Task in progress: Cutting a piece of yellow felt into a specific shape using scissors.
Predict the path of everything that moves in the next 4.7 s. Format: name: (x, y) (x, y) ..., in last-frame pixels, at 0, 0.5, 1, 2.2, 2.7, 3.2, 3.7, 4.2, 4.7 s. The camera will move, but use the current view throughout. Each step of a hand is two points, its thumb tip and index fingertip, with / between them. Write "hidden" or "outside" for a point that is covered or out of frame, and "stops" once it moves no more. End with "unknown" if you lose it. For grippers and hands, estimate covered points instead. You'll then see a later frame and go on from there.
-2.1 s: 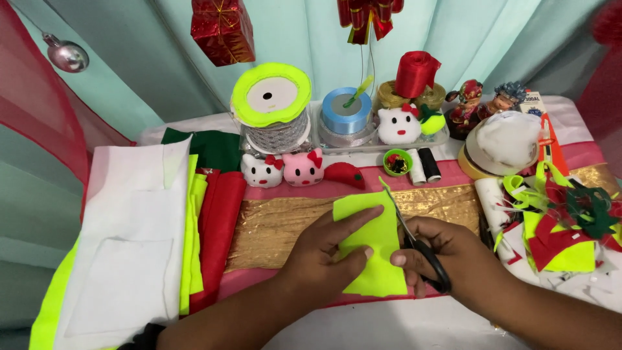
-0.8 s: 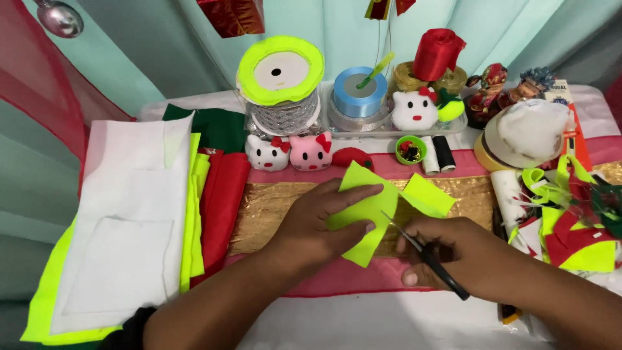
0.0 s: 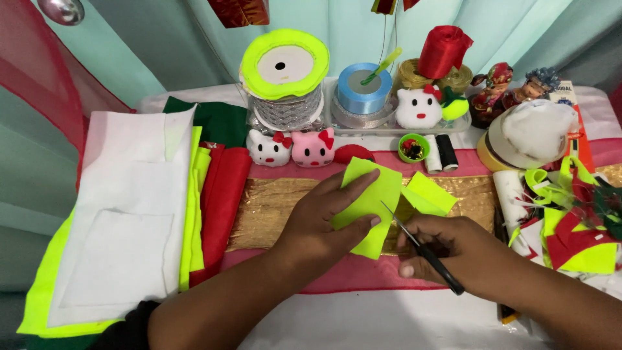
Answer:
black-handled scissors: (423, 250) (427, 241) (435, 232) (447, 238) (420, 260) (423, 258) (434, 238) (486, 235) (487, 204)
neon yellow felt piece with curved edge: (368, 207) (370, 207) (375, 209) (375, 207) (352, 179) (351, 182) (360, 173) (347, 190) (379, 198)
left hand: (375, 220)/(377, 174) (373, 220)/(375, 173) (365, 223)/(381, 176) (389, 240)/(397, 208) (372, 219)/(373, 185) (373, 222)/(375, 186) (350, 219)/(363, 156) (360, 206)/(367, 177) (357, 232)/(370, 153)
right hand: (396, 268)/(401, 256) (399, 257)/(403, 244) (407, 246)/(409, 230) (413, 249)/(421, 230) (391, 287)/(402, 260) (394, 282)/(405, 261) (406, 250)/(408, 237) (444, 251)/(444, 227) (449, 208)/(450, 194)

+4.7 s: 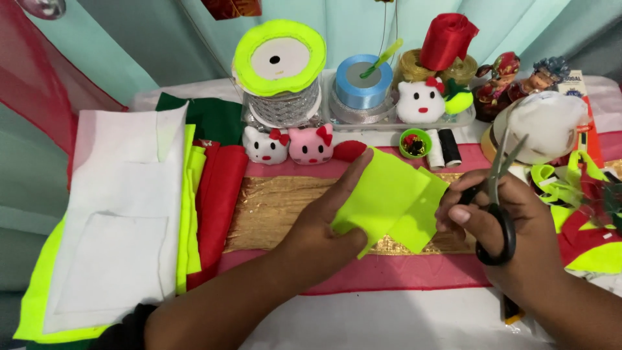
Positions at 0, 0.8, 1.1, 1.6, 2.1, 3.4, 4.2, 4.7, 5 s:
black-handled scissors: (493, 204) (483, 205) (476, 204) (454, 201) (479, 202) (425, 254) (432, 245) stops
neon yellow felt piece with curved edge: (379, 199) (393, 215) (390, 213) (384, 207) (394, 198) (351, 166) (367, 176) (364, 175) (369, 178)
left hand: (357, 234)/(370, 151) (364, 206)/(372, 163) (351, 185)/(373, 177) (347, 183)/(361, 151) (364, 208)/(380, 199) (364, 205)/(362, 176) (384, 230)/(380, 183) (381, 226)/(376, 180) (383, 230)/(381, 189)
right hand: (453, 208)/(454, 193) (441, 217)/(455, 196) (437, 216)/(452, 193) (425, 219)/(436, 193) (438, 215)/(461, 192) (397, 277)/(397, 250) (404, 261)/(409, 244) (402, 260)/(409, 247) (404, 258)/(407, 242)

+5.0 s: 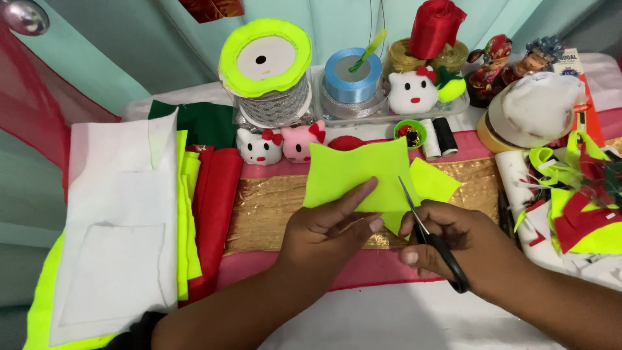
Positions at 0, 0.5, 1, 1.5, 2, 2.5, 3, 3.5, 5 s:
black-handled scissors: (431, 237) (431, 235) (425, 234) (426, 232) (427, 230) (436, 231) (433, 229) (432, 230) (445, 227)
neon yellow felt piece with curved edge: (360, 176) (363, 178) (360, 180) (364, 183) (362, 182) (373, 193) (373, 198) (373, 198) (372, 214)
left hand: (377, 227)/(372, 186) (379, 230)/(374, 188) (382, 237)/(385, 199) (382, 238)/(386, 199) (382, 237)/(384, 197) (390, 245)/(397, 209) (395, 253)/(405, 214) (395, 250)/(402, 213) (378, 231)/(389, 222)
right hand: (401, 253)/(404, 238) (404, 254)/(409, 235) (399, 253)/(402, 236) (401, 252)/(415, 232) (400, 249)/(415, 234) (406, 249)/(429, 238) (410, 239)/(411, 230) (409, 239)/(409, 228) (413, 237)/(417, 218)

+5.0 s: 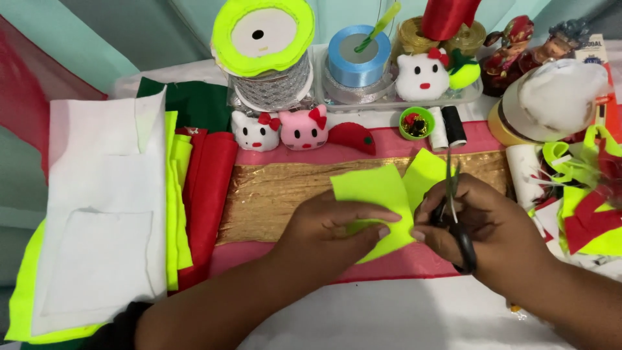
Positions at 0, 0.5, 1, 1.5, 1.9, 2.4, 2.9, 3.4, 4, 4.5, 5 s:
black-handled scissors: (453, 226) (443, 225) (447, 243) (449, 241) (449, 236) (447, 237) (444, 236) (439, 246) (437, 249) (433, 260) (436, 268)
neon yellow felt piece with curved edge: (375, 209) (350, 171) (373, 190) (373, 192) (370, 193) (369, 194) (368, 195) (380, 210) (381, 212) (385, 227) (390, 235)
left hand: (382, 228)/(395, 220) (347, 189)/(364, 181) (363, 223)/(388, 188) (354, 228)/(387, 191) (355, 226)/(386, 188) (350, 228)/(385, 189) (349, 229)/(385, 191) (357, 246)/(400, 208) (361, 246)/(399, 208) (373, 260)/(405, 216) (381, 270)/(408, 223)
right hand: (418, 235)/(424, 215) (423, 256)/(430, 228) (423, 274)/(430, 250) (425, 272)/(433, 249) (423, 265)/(431, 246) (425, 266)/(426, 244) (429, 268)/(431, 244) (425, 284)/(426, 256) (423, 286)/(443, 261) (419, 296)/(443, 267) (419, 306)/(439, 276)

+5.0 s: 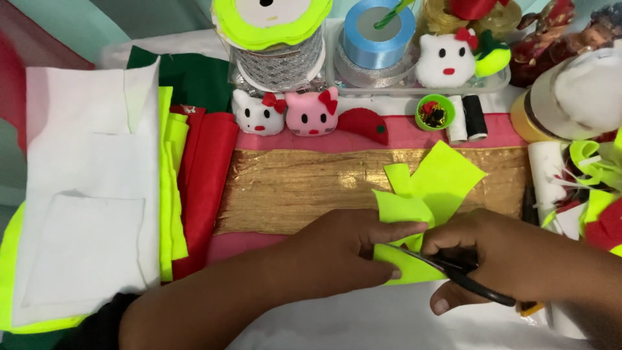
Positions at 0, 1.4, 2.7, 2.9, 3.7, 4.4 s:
black-handled scissors: (449, 270) (510, 189) (474, 204) (518, 184) (465, 210) (469, 203)
neon yellow felt piece with curved edge: (404, 236) (418, 207) (402, 226) (398, 227) (420, 236) (424, 252)
left hand: (393, 274)/(425, 224) (402, 243)/(419, 193) (378, 211)/(389, 157) (373, 214)/(381, 153) (400, 258)/(415, 175) (400, 278)/(429, 191)
right hand: (428, 309)/(452, 279) (461, 201)/(482, 178) (437, 217)/(443, 194) (462, 184)/(478, 164) (432, 225)/(438, 201) (435, 221)/(441, 198)

